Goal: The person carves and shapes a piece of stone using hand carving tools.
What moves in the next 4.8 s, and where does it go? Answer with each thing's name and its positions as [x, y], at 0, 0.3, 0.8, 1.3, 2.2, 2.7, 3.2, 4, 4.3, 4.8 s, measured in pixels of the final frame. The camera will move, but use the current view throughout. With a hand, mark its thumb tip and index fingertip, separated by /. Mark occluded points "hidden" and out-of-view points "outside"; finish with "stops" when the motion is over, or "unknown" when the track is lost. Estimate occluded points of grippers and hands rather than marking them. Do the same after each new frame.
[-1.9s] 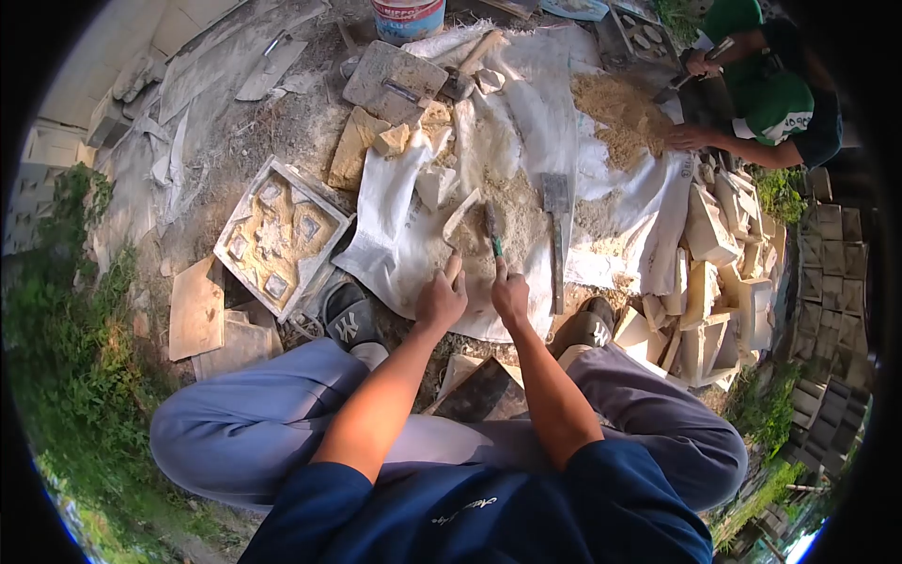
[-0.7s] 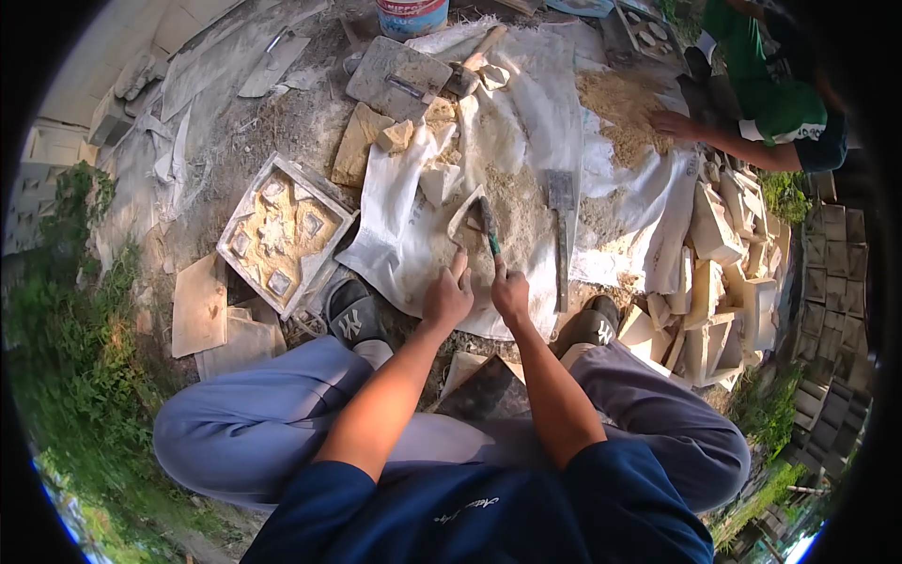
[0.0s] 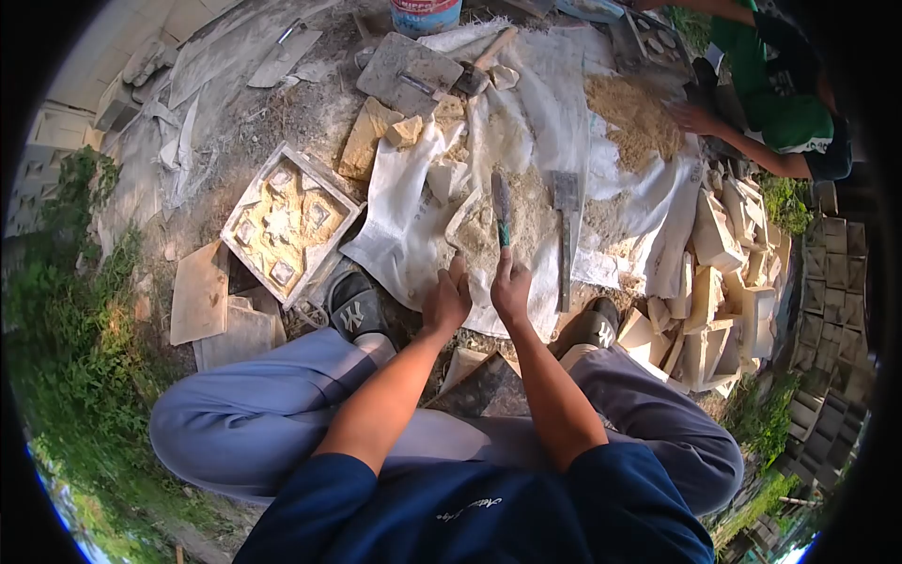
green-handled flat metal chisel: [503, 219] [498, 227] [504, 220] [507, 226] [547, 235] [522, 204] [525, 211] [518, 206] [503, 226] [499, 216]
right hand: [502, 248]/[497, 274] [503, 252]/[505, 287] [510, 244]/[511, 277] [511, 248]/[509, 280] [547, 256]/[534, 287] [527, 235]/[525, 268] [526, 244]/[521, 276] [523, 238]/[520, 270] [509, 248]/[510, 276] [505, 247]/[506, 280]

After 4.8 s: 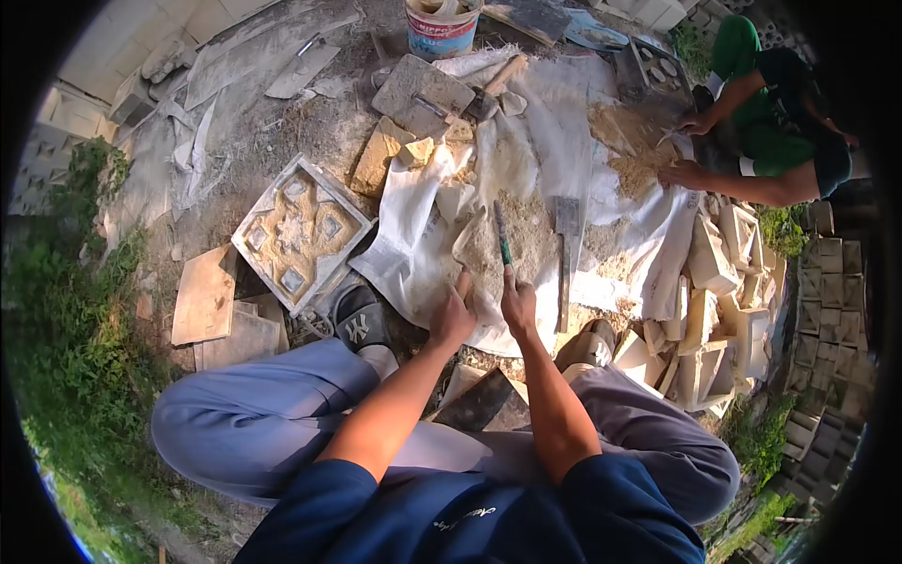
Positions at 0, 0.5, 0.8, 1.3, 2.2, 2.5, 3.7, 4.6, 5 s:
green-handled flat metal chisel: [503, 238] [503, 242] [497, 251] [532, 216] [499, 263] [515, 244] [518, 245] [534, 232] [535, 236]
right hand: [508, 268]/[507, 300] [504, 274]/[501, 304] [505, 275]/[504, 310] [542, 234]/[541, 261] [506, 284]/[510, 315] [512, 274]/[508, 307] [513, 275]/[507, 309] [537, 255]/[530, 288] [538, 256]/[533, 289]

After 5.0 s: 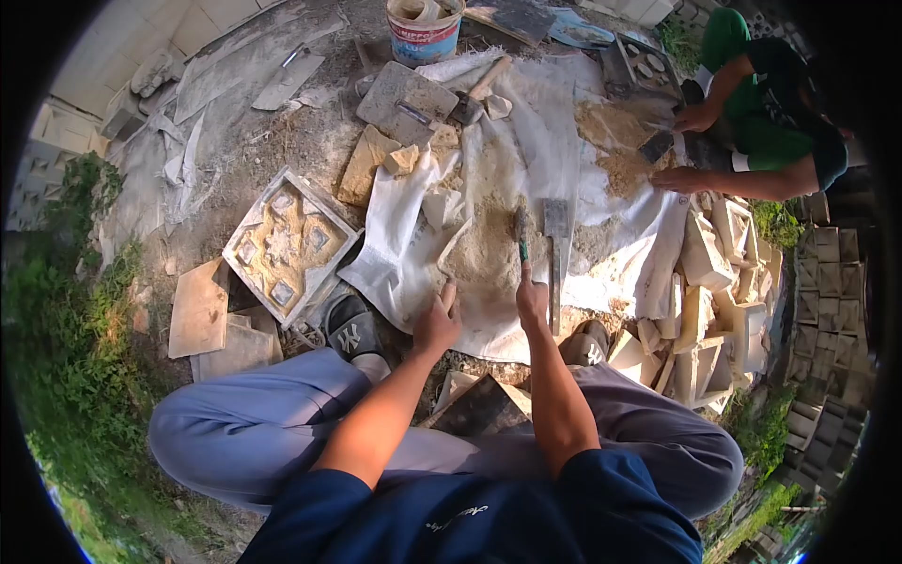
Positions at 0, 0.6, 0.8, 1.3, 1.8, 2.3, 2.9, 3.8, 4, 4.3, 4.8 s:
green-handled flat metal chisel: [523, 240] [526, 235] [522, 238] [531, 222] [532, 242] [511, 236] [557, 240] [543, 255] [546, 250] [540, 257] [539, 243]
right hand: [526, 259]/[523, 293] [526, 260]/[519, 294] [528, 261]/[521, 293] [540, 241]/[546, 263] [538, 269]/[541, 301] [522, 263]/[526, 293] [558, 270]/[552, 297] [547, 281]/[545, 308] [551, 277]/[547, 306] [543, 279]/[538, 305] [544, 271]/[542, 301]

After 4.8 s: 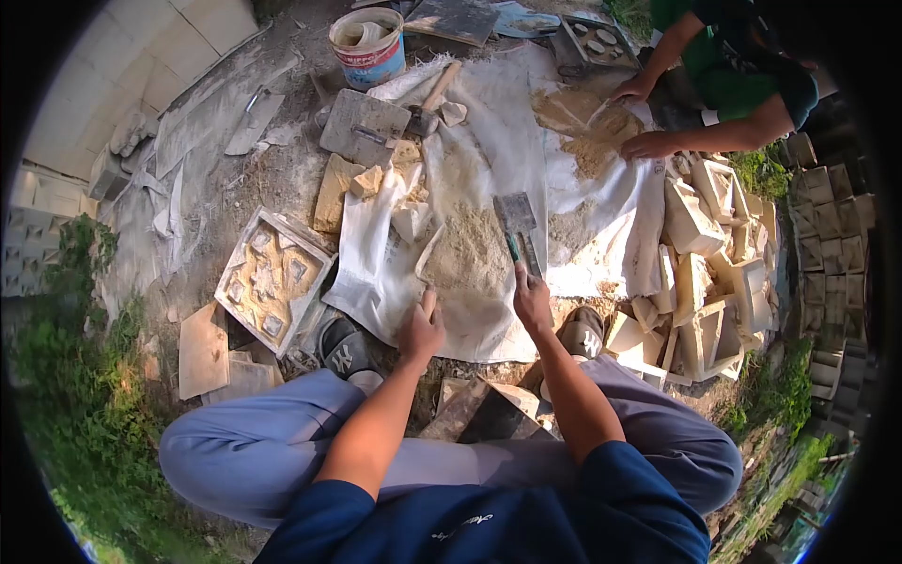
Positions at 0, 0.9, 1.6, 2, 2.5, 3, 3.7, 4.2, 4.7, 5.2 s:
green-handled flat metal chisel: [509, 238] [502, 232] [508, 223] [494, 239] [477, 220] [483, 235] [486, 219] [480, 265] [484, 262] [475, 254]
right hand: [518, 265]/[523, 296] [507, 262]/[513, 287] [513, 257]/[512, 286] [505, 260]/[500, 273] [490, 241]/[495, 256] [491, 253]/[502, 266] [499, 249]/[506, 268] [495, 283]/[509, 298] [496, 282]/[511, 293] [492, 271]/[509, 288]

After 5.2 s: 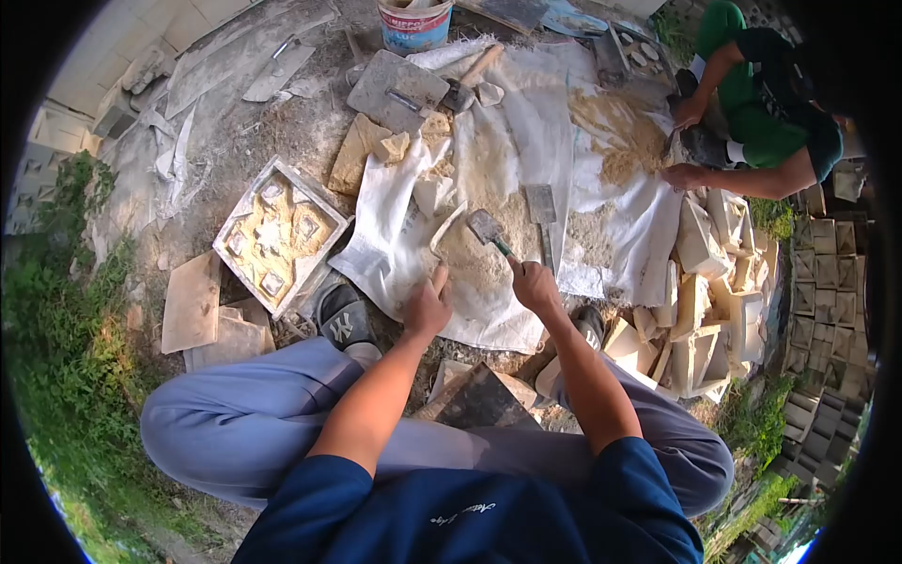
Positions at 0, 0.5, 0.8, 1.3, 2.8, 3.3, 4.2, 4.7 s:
green-handled flat metal chisel: [495, 238] [496, 245] [473, 246] [461, 261] [455, 287] [453, 284] [445, 288] [453, 287]
left hand: [449, 286]/[433, 286] [444, 293]/[428, 294] [437, 300]/[421, 305] [439, 305]/[425, 308] [434, 308]/[420, 312] [421, 313]/[403, 313] stops
right hand: [510, 258]/[523, 278] [506, 268]/[521, 292] [485, 267]/[494, 292] [476, 272]/[495, 304] [467, 301]/[483, 330] [466, 298]/[485, 329] [459, 309]/[477, 334] [466, 304]/[484, 332]

